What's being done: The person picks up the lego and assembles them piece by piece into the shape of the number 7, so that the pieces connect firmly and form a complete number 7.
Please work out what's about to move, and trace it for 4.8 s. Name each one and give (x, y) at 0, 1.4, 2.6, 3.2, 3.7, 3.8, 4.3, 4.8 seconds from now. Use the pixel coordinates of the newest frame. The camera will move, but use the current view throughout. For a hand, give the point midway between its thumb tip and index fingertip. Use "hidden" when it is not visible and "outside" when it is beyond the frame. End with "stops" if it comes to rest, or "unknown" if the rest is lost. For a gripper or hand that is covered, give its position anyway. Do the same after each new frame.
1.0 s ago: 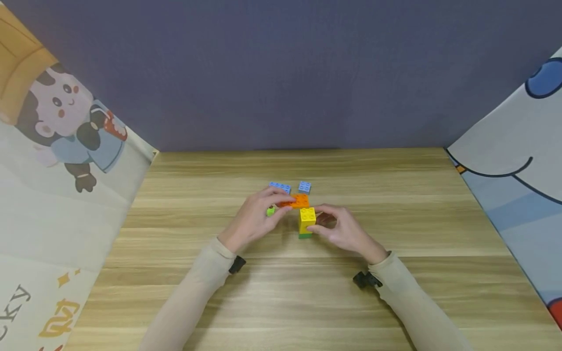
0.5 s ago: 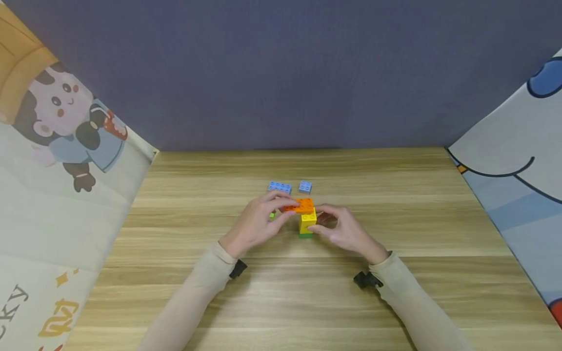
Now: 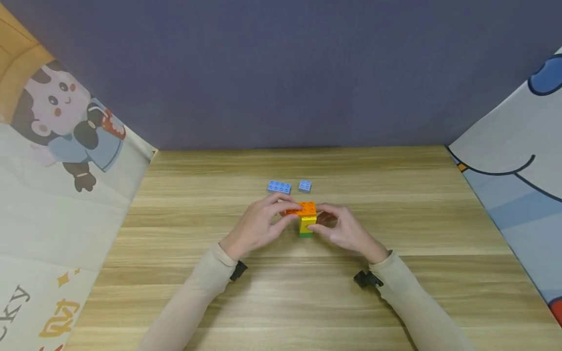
long orange lego brick: (303, 209) (304, 211) (301, 220) stops
left hand: (301, 216) (303, 217) (299, 226) (299, 225) (297, 225) (298, 225) (294, 221) (284, 219)

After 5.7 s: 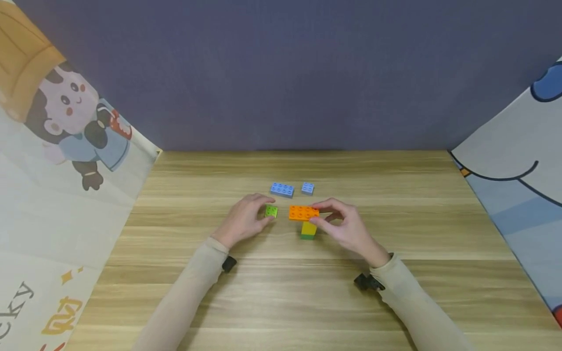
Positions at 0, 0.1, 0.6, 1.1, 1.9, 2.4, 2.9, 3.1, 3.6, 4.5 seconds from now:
small lime green lego brick: (271, 211) (271, 211) (271, 211) (270, 212) (272, 209) (273, 208) (275, 208) (277, 209) (284, 206) (287, 207)
left hand: (276, 211) (277, 211) (277, 213) (276, 214) (277, 211) (279, 210) (282, 209) (285, 211) (291, 210) (299, 210)

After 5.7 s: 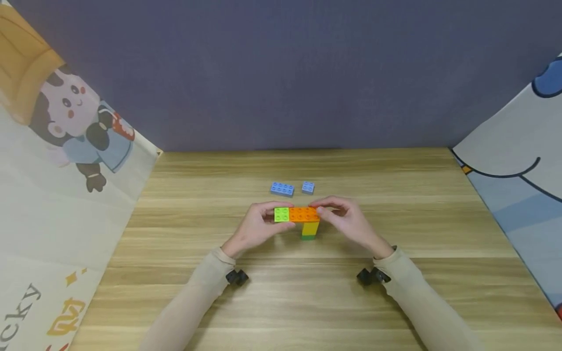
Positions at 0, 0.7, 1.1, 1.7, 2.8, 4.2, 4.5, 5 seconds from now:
long blue lego brick: (283, 188) (283, 188) (283, 188) (283, 185) (285, 187) (290, 185) (292, 185) (295, 188)
right hand: (316, 209) (305, 187) (296, 187) (292, 187) (295, 189) (302, 187) (304, 187) (310, 188)

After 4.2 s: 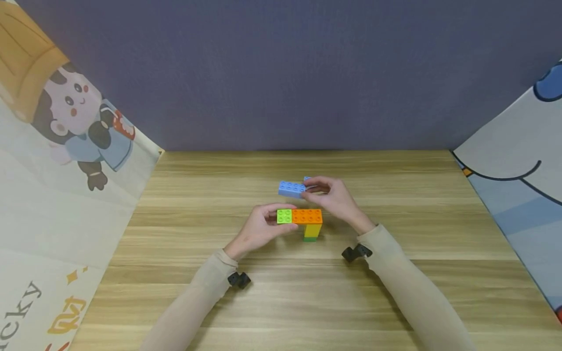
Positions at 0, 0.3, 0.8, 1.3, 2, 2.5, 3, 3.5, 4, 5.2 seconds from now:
long orange lego brick: (306, 216) (306, 216) (306, 216) (306, 216) (306, 216) (306, 216) (306, 216) (306, 216) (306, 216) (320, 217)
long blue lego brick: (292, 189) (293, 189) (297, 193) (297, 206) (295, 212) stops
right hand: (304, 191) (305, 191) (311, 193) (312, 203) (310, 215) (309, 218) (309, 220) (310, 220) (311, 220) (316, 220)

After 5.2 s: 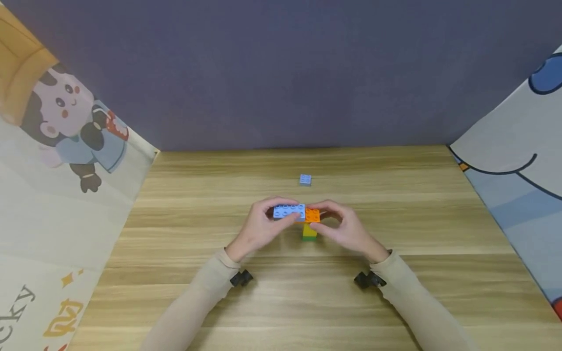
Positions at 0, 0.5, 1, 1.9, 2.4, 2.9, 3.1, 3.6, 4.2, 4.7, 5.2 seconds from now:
right hand: (311, 218) (313, 219) (314, 217) (323, 192) (321, 188) (317, 187) (317, 185) (317, 180) (315, 179) (312, 186) (310, 187)

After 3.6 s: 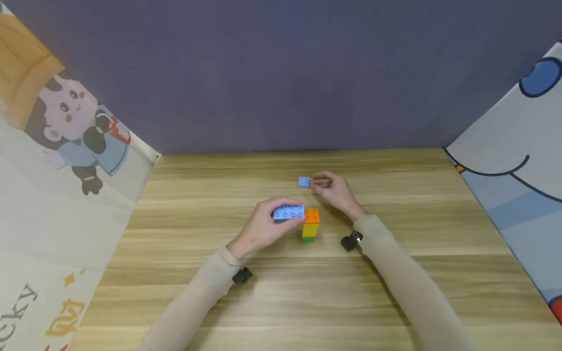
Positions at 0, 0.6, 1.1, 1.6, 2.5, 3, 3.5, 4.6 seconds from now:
small blue lego brick: (304, 181) (304, 181) (302, 186) (303, 187) (304, 188) (303, 191) (304, 192) (309, 200)
right hand: (314, 182) (312, 181) (309, 187) (308, 188) (310, 190) (309, 192) (310, 193) (315, 198)

